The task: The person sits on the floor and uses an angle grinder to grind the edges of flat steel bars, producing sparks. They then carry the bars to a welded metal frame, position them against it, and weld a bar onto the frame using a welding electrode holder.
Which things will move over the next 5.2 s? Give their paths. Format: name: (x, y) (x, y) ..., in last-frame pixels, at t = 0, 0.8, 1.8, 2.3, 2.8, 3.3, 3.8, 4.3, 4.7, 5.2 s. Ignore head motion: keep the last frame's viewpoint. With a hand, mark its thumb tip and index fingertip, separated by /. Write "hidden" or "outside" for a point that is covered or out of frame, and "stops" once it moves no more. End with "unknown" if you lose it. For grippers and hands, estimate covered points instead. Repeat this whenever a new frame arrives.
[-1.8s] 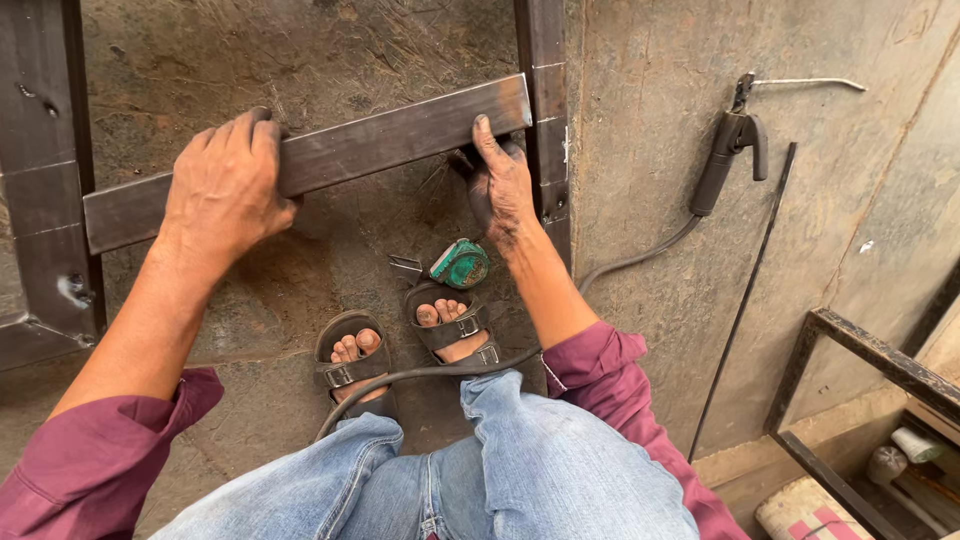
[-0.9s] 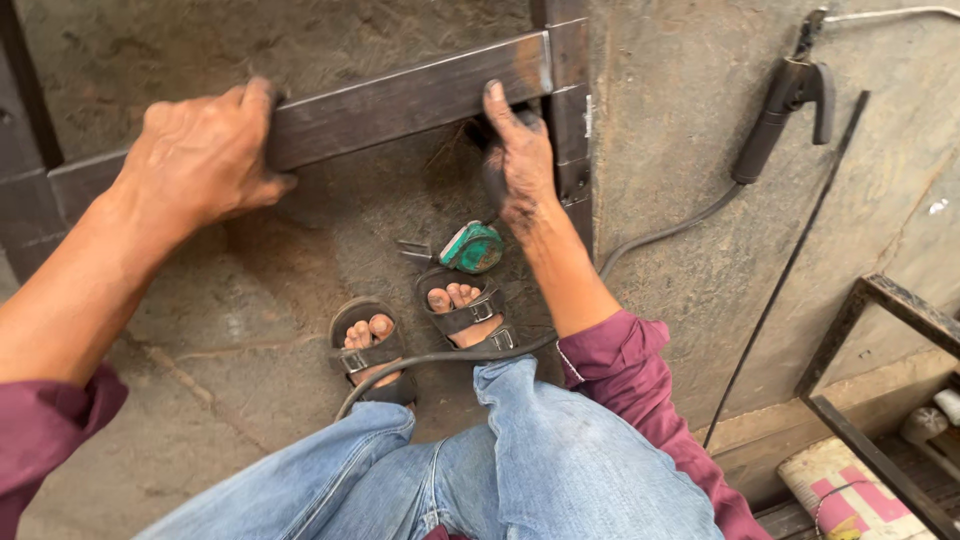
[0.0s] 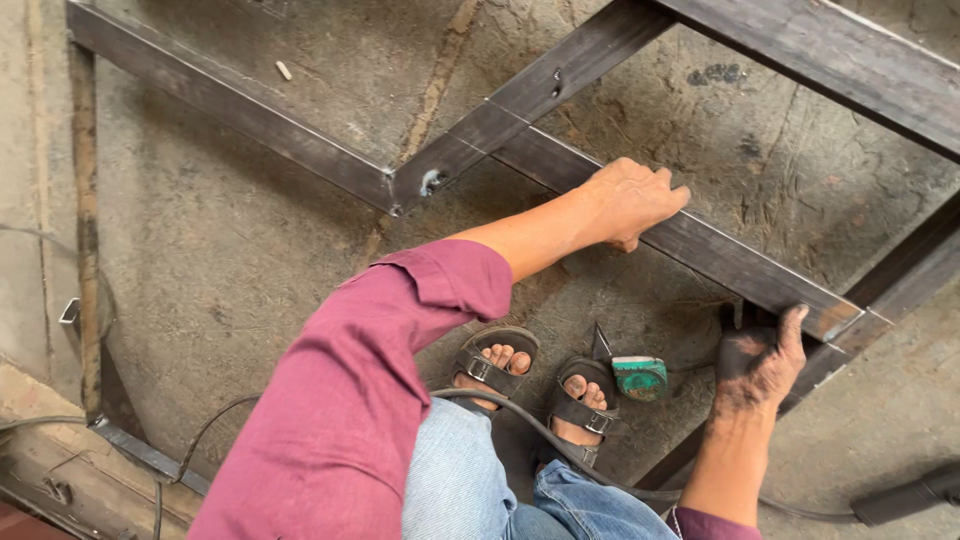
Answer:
short dark steel bar: (672, 229) (668, 232) (668, 233) (612, 215) (625, 218) stops
left hand: (623, 238)/(662, 199) (620, 240)/(662, 202) (623, 242)/(663, 204) (582, 240)/(624, 195) (578, 229)/(619, 183) stops
right hand: (805, 307)/(791, 285) (806, 311)/(794, 290) (809, 313)/(794, 291) (762, 310)/(735, 304) (757, 303)/(741, 291) (749, 300)/(724, 297) (749, 298)/(726, 290) (745, 299)/(718, 295) (752, 301)/(730, 289) (753, 303)/(734, 288)

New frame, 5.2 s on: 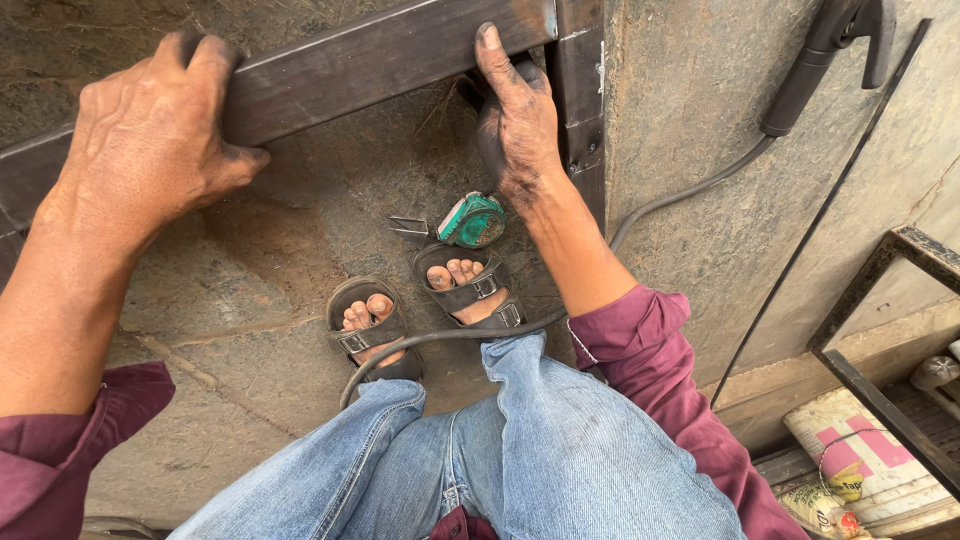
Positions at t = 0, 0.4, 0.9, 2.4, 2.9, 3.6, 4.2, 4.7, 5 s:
right hand: (491, 46)/(483, 33) (492, 45)/(482, 31) (495, 45)/(484, 33) (560, 23)/outside (560, 25)/outside (554, 29)/(528, 7) (503, 48)/(493, 50) (501, 44)/(492, 58) (505, 44)/(491, 26)

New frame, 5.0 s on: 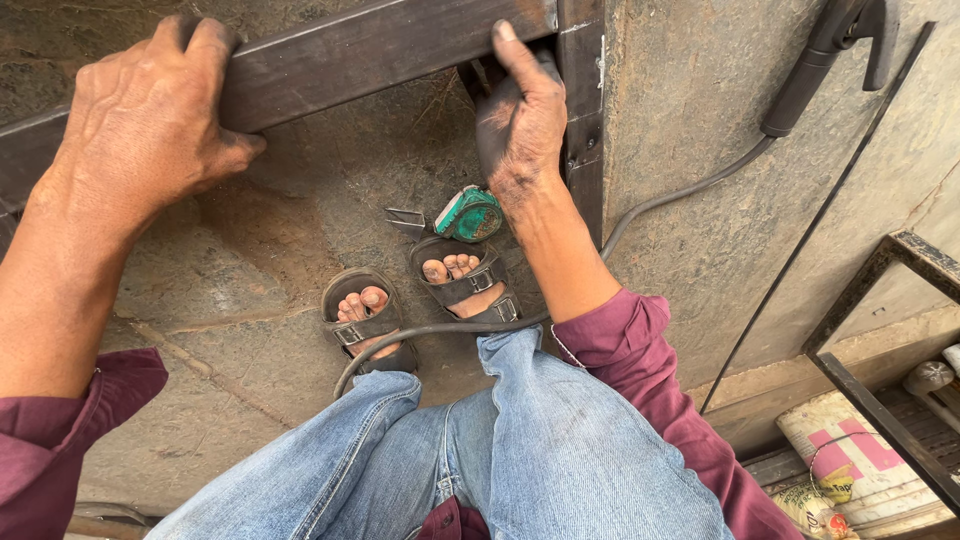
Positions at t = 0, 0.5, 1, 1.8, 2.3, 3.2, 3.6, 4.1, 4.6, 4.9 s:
black welding electrode holder with rod: (818, 52) (818, 52) (818, 52) (818, 52) (818, 52) (861, 30) (728, 318) (705, 326) (711, 322) (699, 309)
left hand: (242, 145)/(209, 50) (246, 146)/(206, 54) (248, 146)/(211, 36) (244, 146)/(205, 45) (250, 147)/(209, 50) (259, 146)/(218, 47) (262, 142)/(218, 48) stops
right hand: (505, 37)/(492, 19) (556, 23)/outside (557, 23)/outside (527, 27)/(493, 13) (497, 88)/(499, 67) (814, 4)/(874, 19) (655, 302)/(779, 325) (640, 316)/(711, 305) (639, 310)/(727, 295) (628, 298)/(708, 274)

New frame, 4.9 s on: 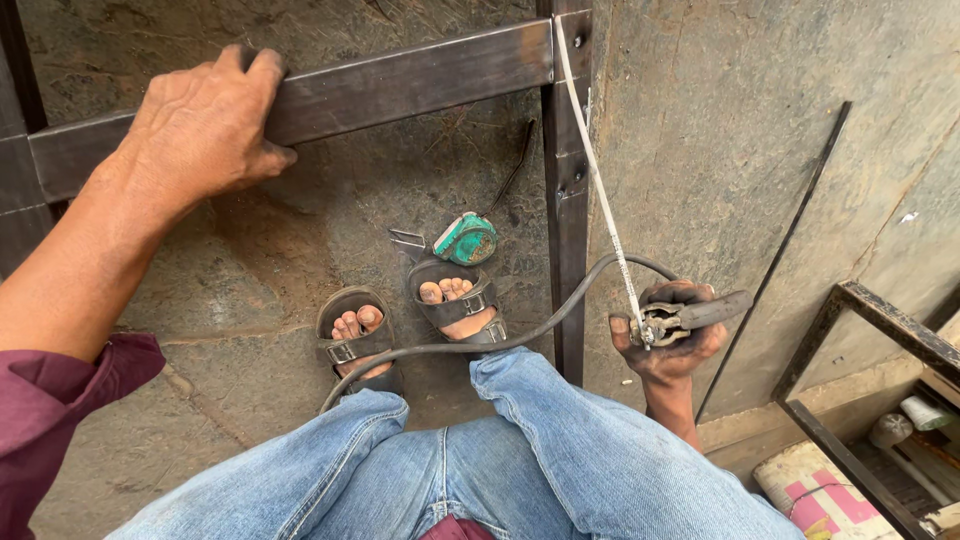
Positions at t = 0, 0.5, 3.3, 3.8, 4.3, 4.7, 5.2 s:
short dark steel bar: (298, 106) (299, 106) (367, 48) (364, 34) (317, 71) (344, 69) (348, 79)
black welding electrode holder with rod: (675, 320) (671, 319) hidden (836, 330) (809, 195) (740, 144) (695, 189)
left hand: (286, 160)/(261, 77) (286, 160)/(261, 74) (343, 85)/(324, 46) (359, 77)/(332, 35) (335, 93)/(229, 35) (131, 106)/(181, 88) (165, 127)/(205, 113)
right hand: (611, 318)/(682, 297) (607, 313)/(656, 292) unknown

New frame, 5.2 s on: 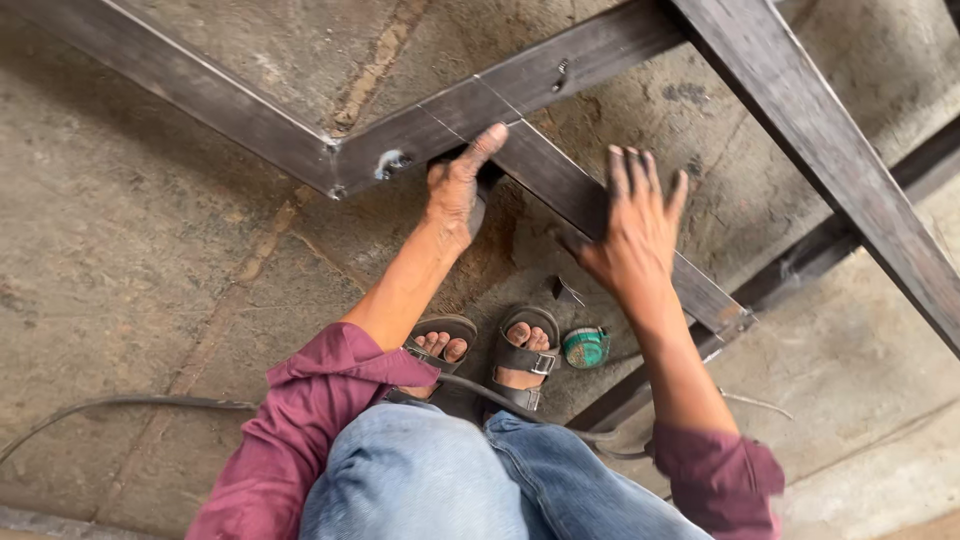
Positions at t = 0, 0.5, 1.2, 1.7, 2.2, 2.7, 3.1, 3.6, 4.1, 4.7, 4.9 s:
black welding electrode holder with rod: (686, 428) (663, 447) stops
left hand: (500, 138)/(483, 130) (499, 139)/(486, 128) (499, 134)/(504, 129) (537, 185)/(512, 175) (554, 193)/(537, 197) (492, 132)/(492, 125) (505, 144)/(466, 152) (548, 173)/(531, 199) (561, 190)/(538, 206) (487, 131)/(488, 122) (491, 135)/(486, 125)
right hand: (563, 240)/(623, 159) (566, 229)/(589, 165) (567, 224)/(591, 166) (568, 226)/(590, 162) (566, 224)/(590, 164) (563, 226)/(591, 163) (563, 225)/(588, 164) (561, 220)/(588, 159) (563, 223)/(591, 161) stops

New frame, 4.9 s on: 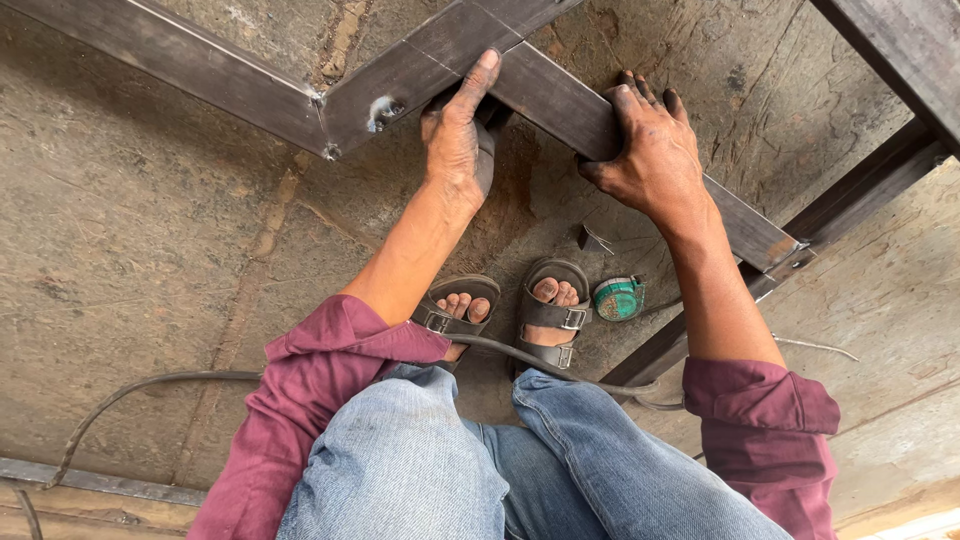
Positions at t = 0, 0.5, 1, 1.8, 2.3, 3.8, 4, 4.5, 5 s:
short dark steel bar: (639, 156) (636, 155) (633, 156) (631, 154) (634, 152) (659, 149) (659, 152) (644, 150) (653, 144)
black welding electrode holder with rod: (688, 407) (688, 407) (688, 407) (688, 407) (757, 382) (634, 394) (632, 391) (649, 426) (569, 420)
left hand: (495, 71)/(492, 62) (492, 72)/(488, 67) (581, 127)/(573, 131) (571, 113)/(550, 140) (570, 105)/(549, 125) (584, 116)/(564, 134) (577, 117)/(587, 99) (591, 108)/(578, 114) (595, 120)/(576, 159)
right hand: (585, 168)/(607, 97) (587, 168)/(611, 94) (586, 166)/(614, 91) (747, 386)/(795, 406) (717, 339)/(732, 356) (604, 315)/(655, 293) (607, 315)/(655, 295) (627, 327)/(677, 304) (602, 325)/(645, 296)

